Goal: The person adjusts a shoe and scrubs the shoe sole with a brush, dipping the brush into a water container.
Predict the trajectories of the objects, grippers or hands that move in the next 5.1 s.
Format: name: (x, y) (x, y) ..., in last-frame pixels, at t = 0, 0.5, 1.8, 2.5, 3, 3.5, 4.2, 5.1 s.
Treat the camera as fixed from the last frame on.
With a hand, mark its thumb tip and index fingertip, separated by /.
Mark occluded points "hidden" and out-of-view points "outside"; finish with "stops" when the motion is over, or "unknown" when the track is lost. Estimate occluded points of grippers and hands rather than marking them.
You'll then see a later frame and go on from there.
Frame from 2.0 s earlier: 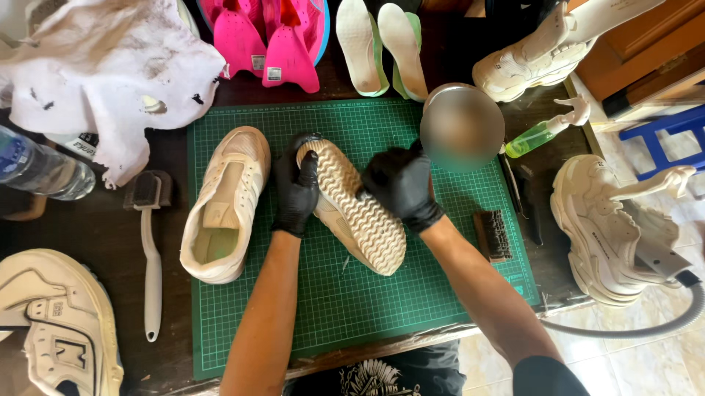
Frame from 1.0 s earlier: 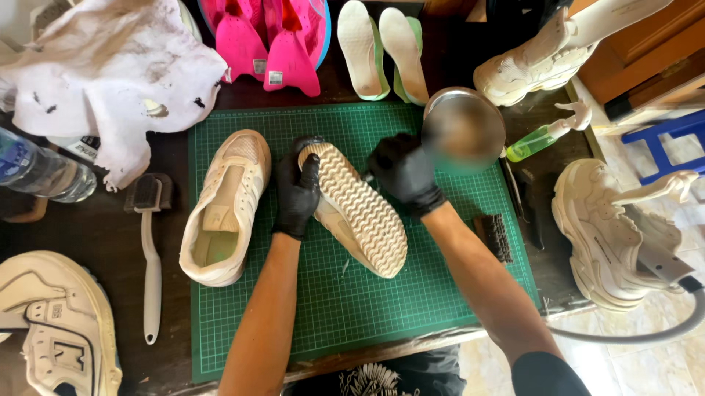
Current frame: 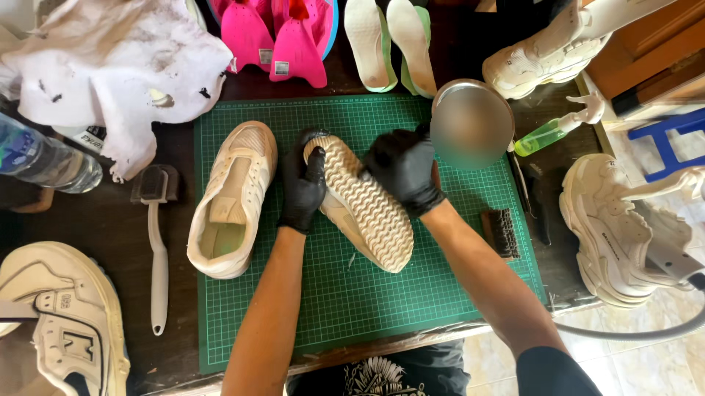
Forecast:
right hand: (376, 148)/(384, 162) (370, 151)/(379, 163) (354, 159)/(367, 172) (353, 156)/(366, 174) (347, 163)/(362, 172) (347, 161)/(364, 173) (361, 151)/(372, 164) (366, 149)/(375, 164)

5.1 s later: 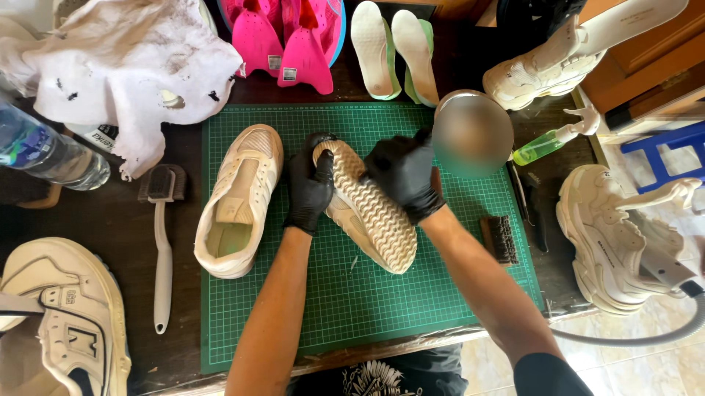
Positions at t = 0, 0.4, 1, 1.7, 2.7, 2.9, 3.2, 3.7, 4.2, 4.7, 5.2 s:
small dark-handled scrub brush: (395, 156) (391, 169) (397, 161) (438, 185) (440, 191) (440, 191) (428, 198) (391, 171) (384, 179) (392, 186) (390, 179)
right hand: (373, 154)/(382, 168) (355, 170)/(368, 181) (373, 155)/(384, 167) (422, 165)/(430, 194) (423, 173)/(430, 196) (422, 173)/(429, 196) (400, 179)/(414, 202) (351, 197)/(368, 204) (340, 203)/(371, 206) (346, 213)/(376, 210) (349, 194)/(375, 199)

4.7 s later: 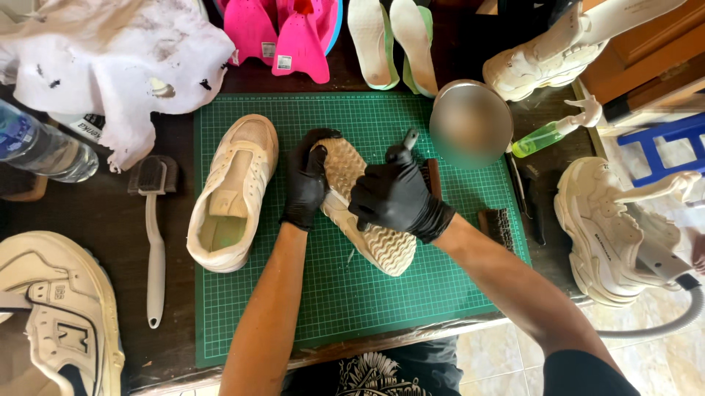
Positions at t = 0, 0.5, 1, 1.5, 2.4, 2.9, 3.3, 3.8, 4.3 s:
small dark-handled scrub brush: (388, 178) (387, 171) (381, 160) (378, 155) (384, 140) (385, 139) (375, 157) (491, 88) (509, 112)
right hand: (341, 206)/(371, 203) (343, 186)/(371, 191) (343, 155)/(363, 170) (338, 156)/(356, 172) (343, 152)/(357, 166) (341, 156)/(355, 165) (335, 165)/(354, 176) (467, 77)/(483, 83) (474, 114)/(484, 113)

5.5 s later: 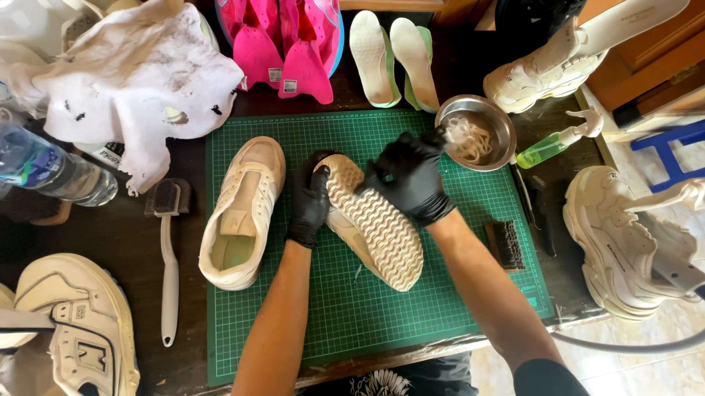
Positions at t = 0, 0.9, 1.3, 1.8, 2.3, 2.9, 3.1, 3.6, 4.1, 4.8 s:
small dark-handled scrub brush: (402, 161) (422, 162) (423, 162) (397, 166) (404, 148) (397, 146) (399, 147) (396, 144) (398, 147) (404, 141)
right hand: (369, 173)/(380, 179) (395, 156)/(410, 176) (397, 154)/(409, 175) (365, 166)/(382, 174) (373, 149)/(381, 164) (368, 147)/(376, 167) (371, 143)/(379, 158) (365, 140)/(376, 158) (370, 143)/(380, 160) (369, 144)/(382, 163)

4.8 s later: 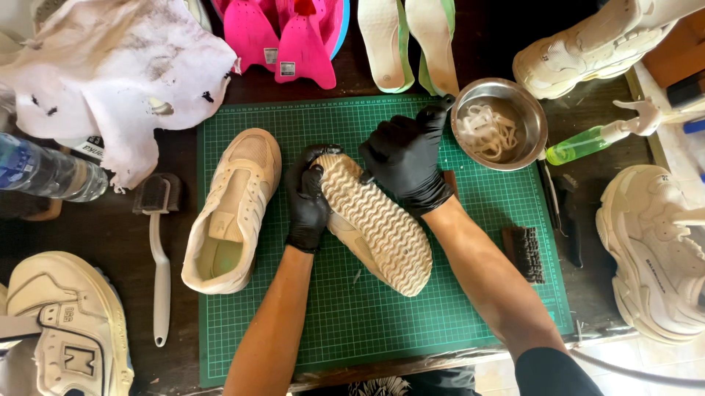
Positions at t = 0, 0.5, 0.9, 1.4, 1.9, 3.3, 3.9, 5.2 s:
small dark-handled scrub brush: (408, 139) (406, 137) (402, 138) (402, 137) (403, 136) (380, 150) (386, 148) (388, 143)
right hand: (366, 141)/(381, 164) (368, 136)/(381, 158) (366, 138)/(382, 161) (373, 131)/(388, 157) (369, 137)/(387, 158) (343, 149)/(359, 170) (344, 153)/(360, 171) (342, 157)/(357, 167)

